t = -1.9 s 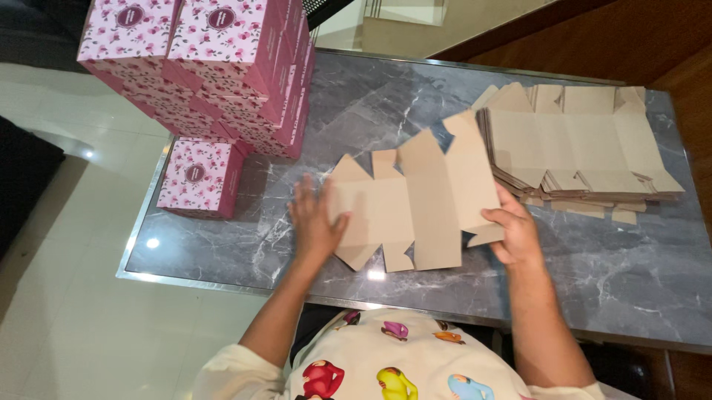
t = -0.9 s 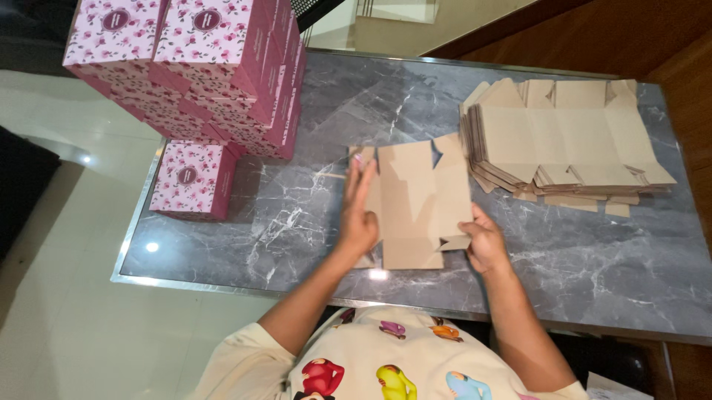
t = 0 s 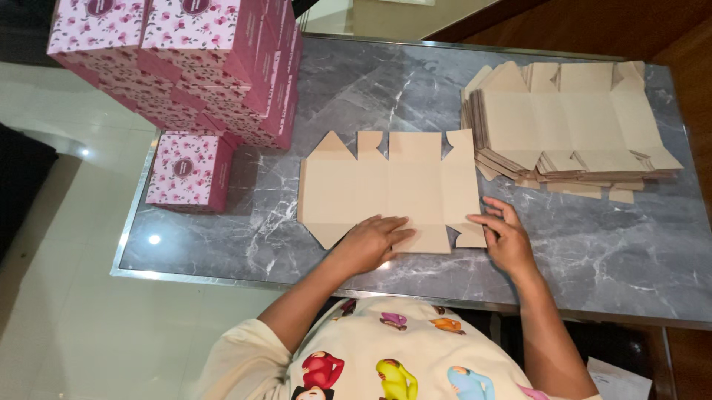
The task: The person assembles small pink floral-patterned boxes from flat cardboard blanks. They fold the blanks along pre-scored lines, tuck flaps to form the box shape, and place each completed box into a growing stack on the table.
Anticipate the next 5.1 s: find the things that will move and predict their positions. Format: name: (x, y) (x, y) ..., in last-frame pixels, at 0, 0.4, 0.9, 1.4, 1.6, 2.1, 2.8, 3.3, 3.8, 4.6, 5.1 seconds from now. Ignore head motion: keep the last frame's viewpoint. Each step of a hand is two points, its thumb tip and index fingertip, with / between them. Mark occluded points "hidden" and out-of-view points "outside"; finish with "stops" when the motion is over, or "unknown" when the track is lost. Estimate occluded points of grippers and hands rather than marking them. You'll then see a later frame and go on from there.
pink floral cardboard box: (392, 191) (394, 183) (388, 182) (381, 185) (383, 187) (375, 205) (379, 173) (398, 169) (402, 140) (423, 163) (430, 144)
left hand: (400, 256)/(413, 230) (397, 207)/(405, 204) (401, 205)/(409, 201) (392, 222)/(409, 217) (396, 233)/(410, 230) (375, 163)/(408, 185) (395, 169)/(409, 168) (416, 169)/(429, 172) (401, 183)/(410, 168) (410, 182)/(412, 130) (421, 193)/(435, 148)
right hand: (488, 231)/(470, 217) (467, 220)/(467, 211) (444, 213)/(449, 209) (456, 199)/(471, 173) (457, 177)/(480, 153) (455, 189)/(440, 165) (438, 212)/(427, 192) (428, 205)/(436, 178) (445, 194)/(453, 177) (438, 168)/(445, 166) (429, 184)/(429, 176)

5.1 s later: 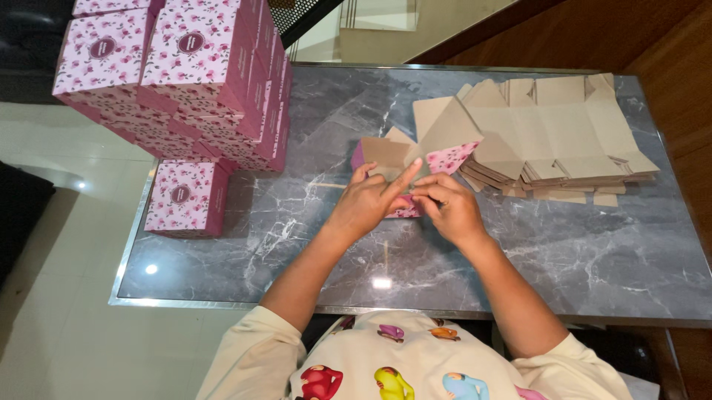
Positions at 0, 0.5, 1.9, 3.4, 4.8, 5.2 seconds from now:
pink floral cardboard box: (414, 161) (437, 142) (386, 156) (379, 211) (384, 213) (369, 204)
left hand: (408, 208)/(418, 164) (365, 161)/(396, 148) (392, 189)/(408, 188) (350, 205)/(339, 184) (356, 218)/(343, 191) (349, 228)/(321, 175)
right hand: (416, 199)/(415, 191) (419, 200)/(437, 172) (415, 182)/(418, 185) (402, 220)/(409, 195) (406, 223)/(422, 193) (399, 231)/(420, 214)

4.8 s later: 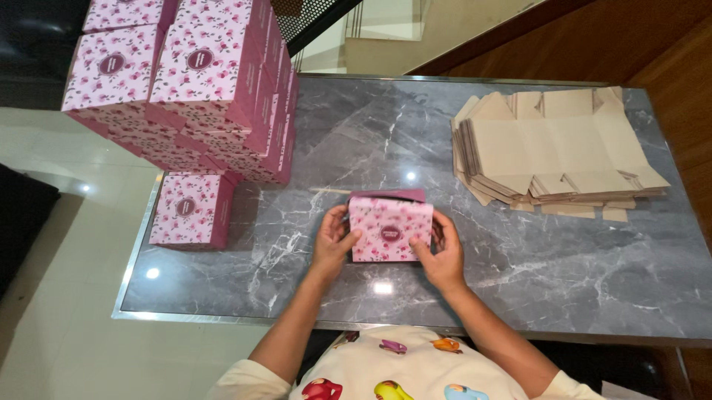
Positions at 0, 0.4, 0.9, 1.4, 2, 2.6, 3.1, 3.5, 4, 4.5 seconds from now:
pink floral cardboard box: (389, 229) (376, 220) (377, 215) (378, 214) (381, 211) (378, 232) (299, 229) (163, 206) (174, 198) (174, 198)
left hand: (361, 232)/(348, 205) (354, 243)/(327, 190) (352, 236)/(340, 186) (359, 226)/(345, 186) (363, 225)/(346, 188) (357, 249)/(347, 201) (304, 284)/(254, 237) (199, 228)/(118, 234) (279, 233)/(217, 228) (398, 219)/(376, 180)
right hand: (411, 239)/(428, 209) (405, 247)/(427, 231) (414, 228)/(416, 208) (415, 231)/(411, 209) (414, 222)/(422, 207) (400, 211)/(398, 196) (354, 185)/(338, 187) (364, 206)/(354, 199) (468, 185)/(471, 166) (505, 187)/(505, 178)

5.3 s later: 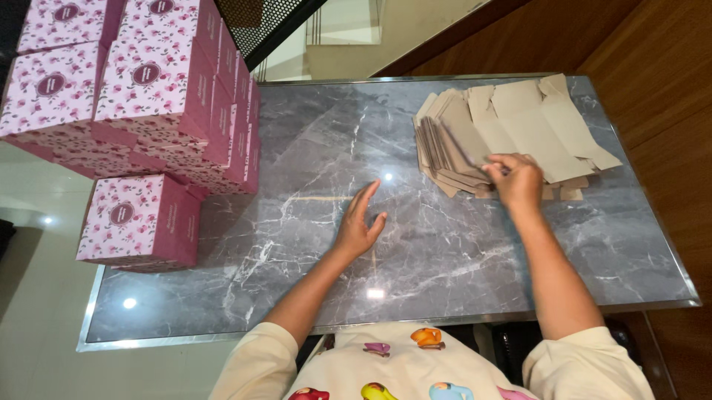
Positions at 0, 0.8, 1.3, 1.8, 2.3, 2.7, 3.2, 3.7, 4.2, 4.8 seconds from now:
pink floral cardboard box: (527, 133) (391, 213) (354, 226) (334, 228) (346, 232) (350, 241) (351, 243) (351, 232) (348, 231) (343, 235)
left hand: (384, 215)/(376, 180) (314, 227)/(310, 200) (291, 242)/(291, 212) (356, 270)/(359, 236) (355, 268)/(354, 247) (346, 269)/(345, 257) (347, 267)/(347, 250) (355, 258)/(350, 232) (338, 254)/(338, 229) (276, 238)/(242, 205)
right hand: (487, 167)/(491, 160) (360, 268)/(356, 243) (429, 243)/(439, 216) (387, 249)/(393, 211) (426, 228)/(419, 189) (423, 190)/(428, 178) (432, 174)/(427, 167) (412, 204)/(400, 188) (405, 199)/(399, 192) (416, 211)/(414, 205)

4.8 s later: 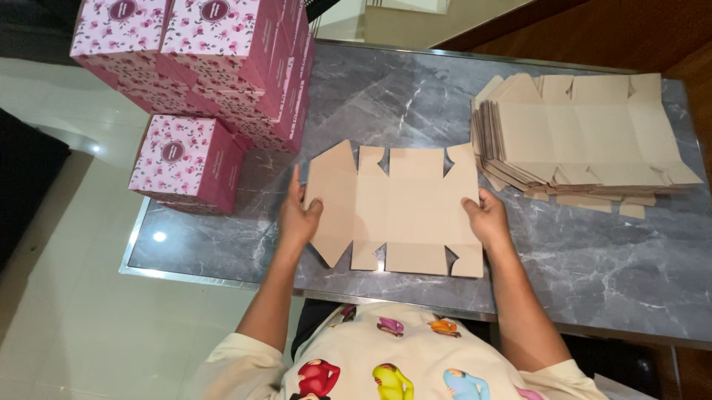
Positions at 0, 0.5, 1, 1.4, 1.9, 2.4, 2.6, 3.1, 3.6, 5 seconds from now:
pink floral cardboard box: (392, 209) (411, 212) (388, 189) (384, 188) (389, 176) (390, 177) (388, 178) (387, 186) (388, 196) (425, 137)
left hand: (320, 200)/(293, 162) (354, 217)/(368, 166) (305, 202)/(302, 155) (386, 246)/(404, 220) (397, 198)/(398, 194) (407, 204)/(414, 199) (408, 205)/(416, 198) (405, 227)/(420, 221) (393, 185)/(409, 191) (428, 199)/(429, 193)
right hand: (463, 199)/(462, 193) (460, 201)/(463, 180) (462, 187)/(478, 160) (475, 219)/(459, 203) (470, 213)/(472, 211) (459, 210)/(463, 209) (451, 215)/(456, 212) (466, 188)/(491, 165) (464, 182)/(452, 156) (465, 189)/(487, 152)

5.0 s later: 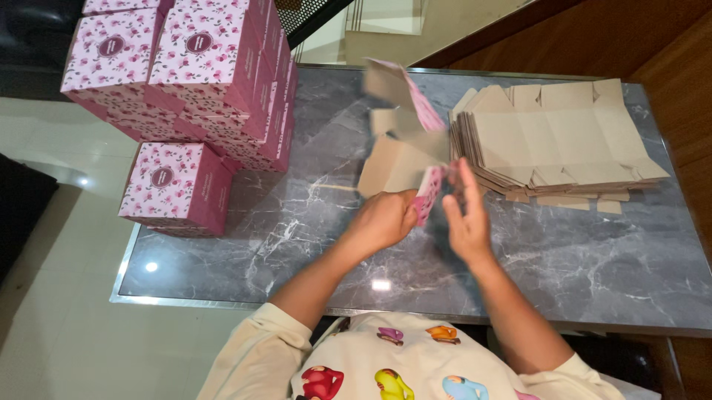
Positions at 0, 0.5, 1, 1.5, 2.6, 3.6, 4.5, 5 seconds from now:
pink floral cardboard box: (405, 150) (418, 181) (426, 168) (432, 142) (412, 178) (404, 173) (381, 213) (388, 212)
left hand: (412, 209)/(413, 203) (395, 196)/(405, 182) (395, 196)/(399, 179) (407, 200)/(420, 162) (373, 178)/(389, 165) (383, 194)/(399, 180) (352, 225)/(329, 171) (359, 218)/(344, 189)
right hand: (447, 197)/(465, 160) (459, 182)/(474, 150) (437, 182)/(445, 177) (427, 197)/(426, 190) (412, 220)/(427, 195) (424, 191)/(425, 184) (408, 245)/(396, 209) (437, 212)/(440, 187)

